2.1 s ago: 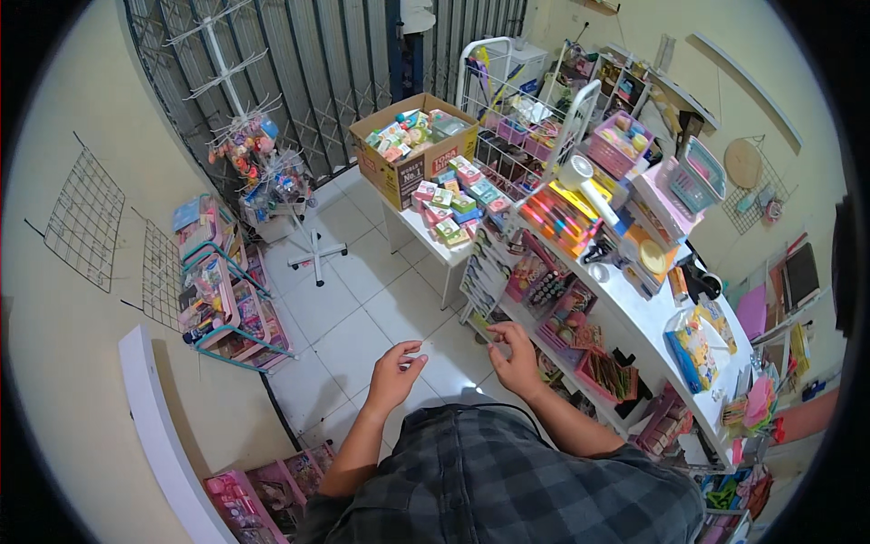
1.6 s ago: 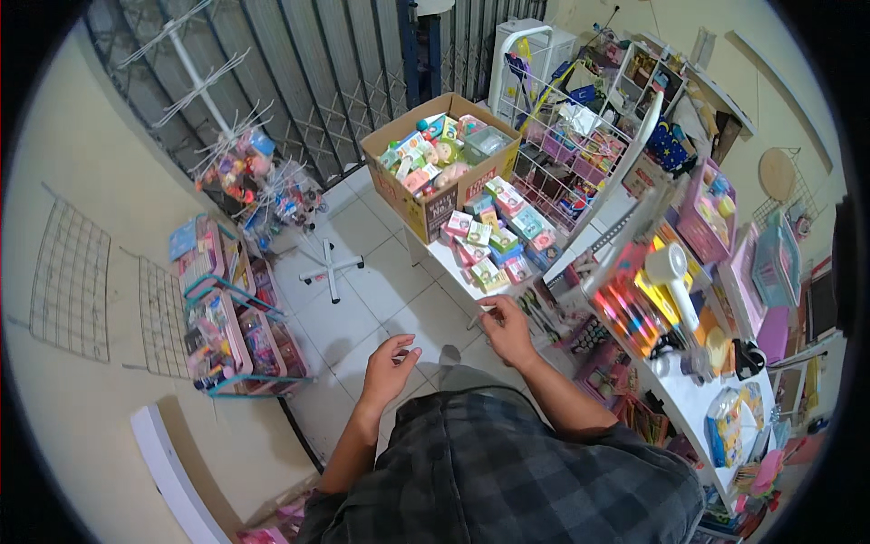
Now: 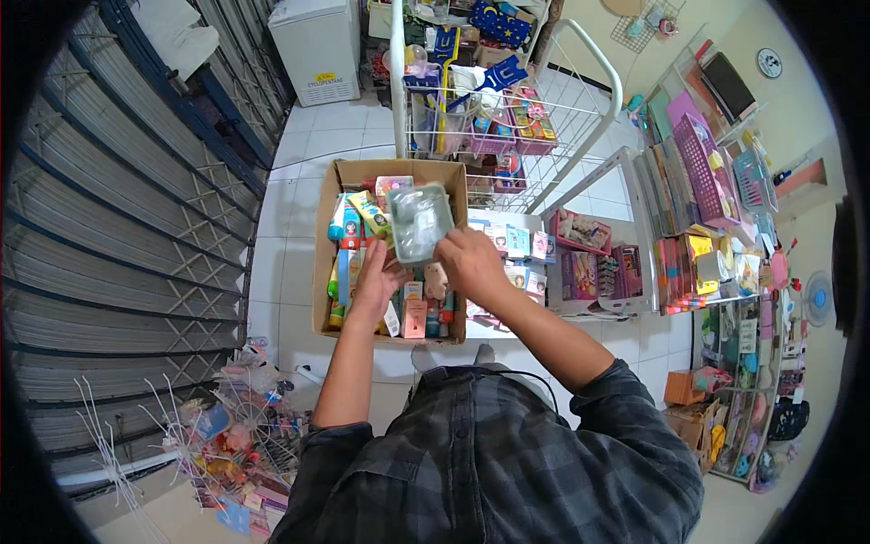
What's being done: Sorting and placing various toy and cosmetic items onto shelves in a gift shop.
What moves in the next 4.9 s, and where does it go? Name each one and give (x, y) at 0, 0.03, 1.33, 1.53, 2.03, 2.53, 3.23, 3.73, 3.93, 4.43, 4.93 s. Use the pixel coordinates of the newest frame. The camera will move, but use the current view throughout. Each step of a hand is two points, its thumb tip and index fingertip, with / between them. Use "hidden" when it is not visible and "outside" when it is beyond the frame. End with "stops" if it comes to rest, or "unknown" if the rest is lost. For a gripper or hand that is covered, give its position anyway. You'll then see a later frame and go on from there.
green plastic basket of small clear containers: (420, 223) (417, 228) (378, 246) (433, 249) (608, 360) (686, 426) (700, 484) (686, 520) (680, 533) outside outside
small pink basket of colorful tubes: (394, 185) (394, 185) (438, 197) (512, 223) (657, 389) (687, 467) (677, 530) outside outside outside outside
left hand: (382, 243)/(388, 234) (380, 242)/(389, 232) (357, 266)/(354, 252) (403, 264)/(399, 241) (583, 359)/(583, 333) (678, 413)/(678, 403) (701, 470)/(696, 469) (690, 509)/(683, 510) (686, 522)/(679, 523) (671, 539)/(663, 540) outside
right hand: (446, 257)/(446, 254) (444, 265)/(443, 261) (441, 217)/(459, 196) (512, 244)/(533, 226) (642, 400)/(658, 389) (672, 469)/(679, 472) (664, 528)/(660, 539) outside outside outside outside

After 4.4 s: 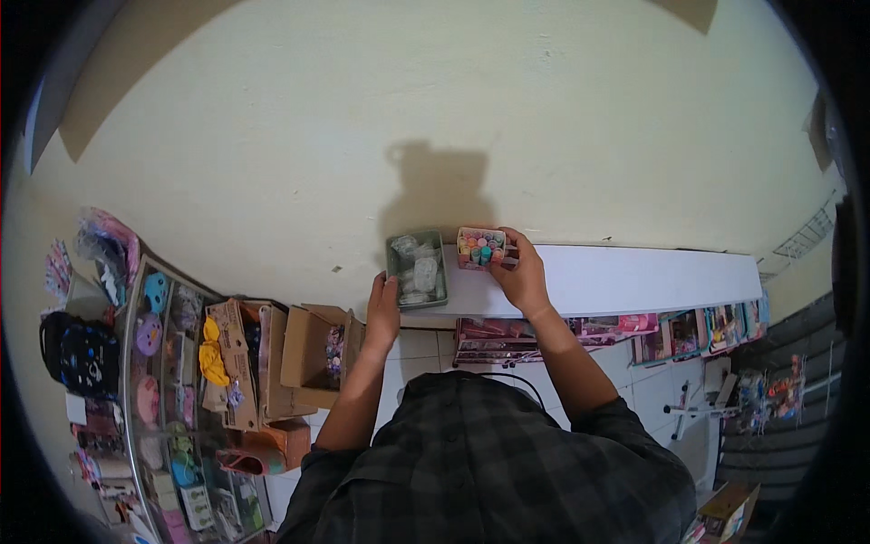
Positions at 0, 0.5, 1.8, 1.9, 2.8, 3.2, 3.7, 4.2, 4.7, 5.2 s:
small pink basket of colorful tubes: (481, 248) (460, 240) stops
left hand: (392, 276)/(395, 271) (402, 267)/(406, 261) (417, 310)/(409, 286) (414, 309)/(409, 291) (406, 279)/(407, 267) (404, 271)/(406, 267) (411, 270)/(412, 258) (404, 282)/(414, 273) (402, 270)/(402, 258) (405, 268)/(403, 259)
right hand: (491, 263)/(504, 231) (499, 250)/(512, 220) (413, 274)/(410, 258) (421, 283)/(420, 270) (433, 274)/(422, 255) (439, 279)/(433, 261) (423, 279)/(427, 264) (447, 265)/(432, 249) (433, 268)/(418, 247) (439, 275)/(422, 257)

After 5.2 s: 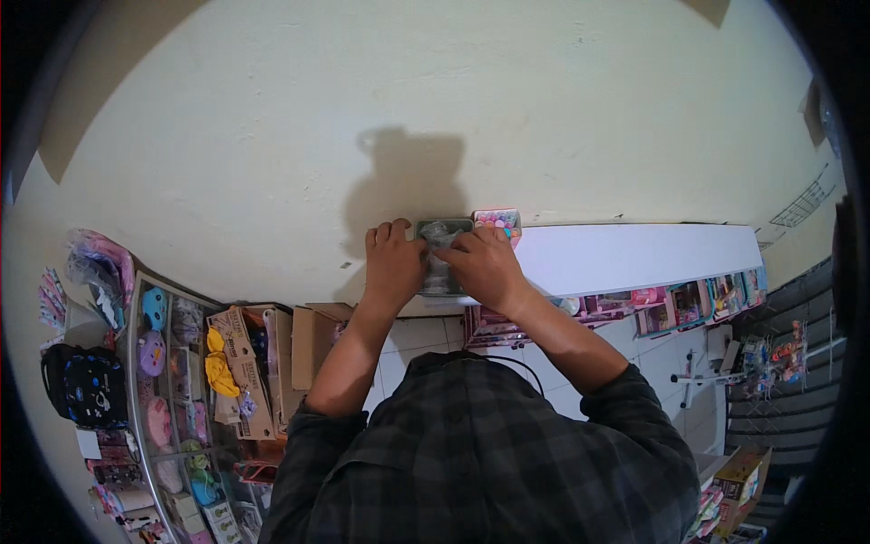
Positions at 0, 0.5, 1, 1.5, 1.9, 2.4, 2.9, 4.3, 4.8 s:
left hand: (422, 260)/(421, 251) (423, 253)/(419, 239) (425, 267)/(415, 246) (423, 260)/(416, 244) (425, 256)/(424, 255) (420, 267)/(402, 243) (431, 279)/(403, 241) (435, 273)/(412, 230) (438, 277)/(417, 235)
right hand: (460, 265)/(443, 248) (452, 264)/(441, 254) (453, 244)/(451, 239) (455, 251)/(447, 238) (455, 272)/(446, 254) (453, 268)/(439, 240) (453, 271)/(430, 231) (466, 242)/(455, 236) (457, 245)/(460, 245)

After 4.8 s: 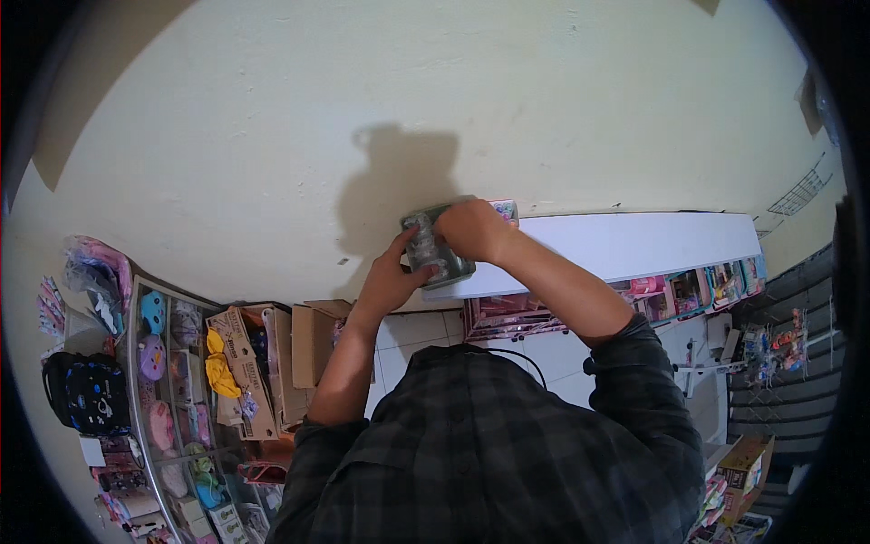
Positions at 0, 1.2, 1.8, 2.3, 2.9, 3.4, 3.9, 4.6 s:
small pink basket of colorful tubes: (506, 212) (506, 212) (506, 212) (506, 212) (506, 212) (497, 220) (488, 220) (481, 222)
left hand: (435, 270)/(413, 229) (436, 268)/(413, 228) (434, 269)/(415, 227) (424, 264)/(415, 233) (432, 271)/(405, 235) (439, 282)/(408, 237) (443, 284)/(418, 238) (476, 353)/(482, 333)
right hand: (453, 237)/(456, 237) (457, 245)/(459, 243) (448, 247)/(450, 244) (436, 242)/(433, 238) (481, 267)/(479, 238) (509, 238)/(526, 197) (493, 236)/(509, 199) (532, 320)/(548, 297)

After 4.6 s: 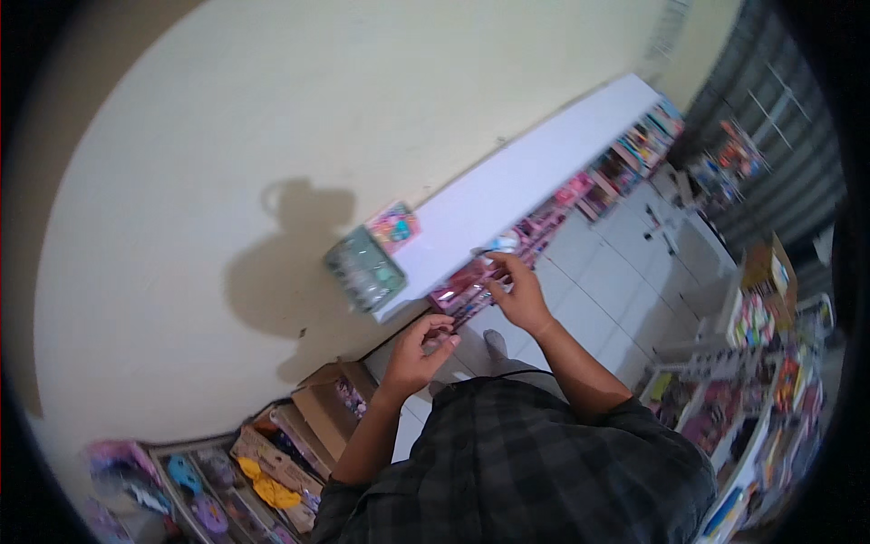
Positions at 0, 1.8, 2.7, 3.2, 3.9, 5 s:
green plush doll: hidden (780, 288) (780, 288) (774, 294) (780, 286) (752, 201)
pink plush doll: hidden (775, 297) (775, 297) (767, 303) (780, 299) (766, 218)
left hand: (456, 340)/(451, 321) (727, 285)/(726, 279) (772, 279)/(772, 276) (766, 295)/(772, 294) (774, 286)/(776, 285) (752, 208)/(742, 197)
right hand: (488, 283)/(490, 255) (728, 304)/(733, 306) (771, 297)/(773, 300) (763, 300)/(769, 318) (773, 295)/(780, 308) (766, 225)/(765, 210)

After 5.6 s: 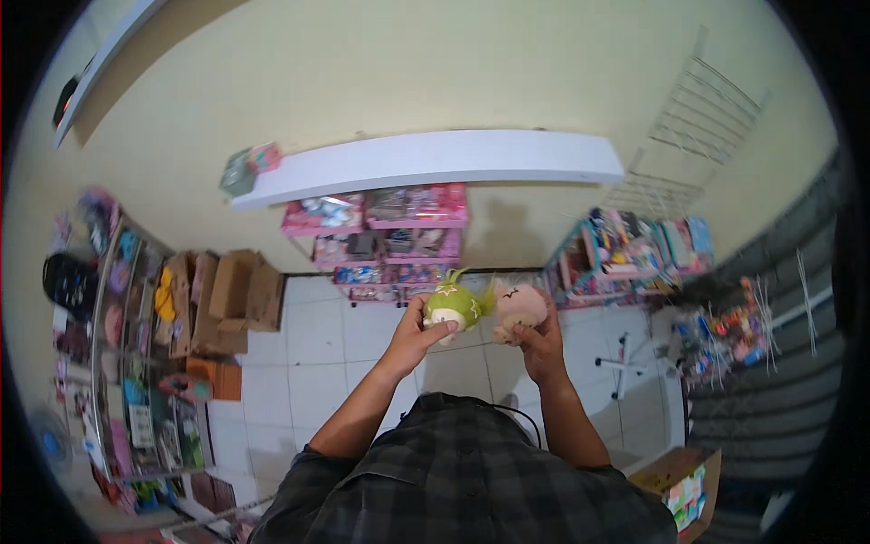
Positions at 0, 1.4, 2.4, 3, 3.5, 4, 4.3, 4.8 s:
green plush doll: (450, 309) (281, 152) (266, 137) stops
pink plush doll: (519, 309) (330, 173) (298, 179) stops
left hand: (452, 323)/(443, 301) (299, 179)/(293, 173) (285, 188)/(290, 183) (286, 188)/(290, 182) (294, 192)/(295, 176) (292, 188)/(287, 170) (290, 190)/(286, 178) (287, 192)/(283, 177)
right hand: (516, 329)/(529, 289) (329, 188)/(343, 163) (300, 191)/(316, 173) (296, 192)/(315, 168) (298, 192)/(311, 160) (302, 190)/(313, 168) (293, 188)/(309, 167) (289, 186)/(311, 162)

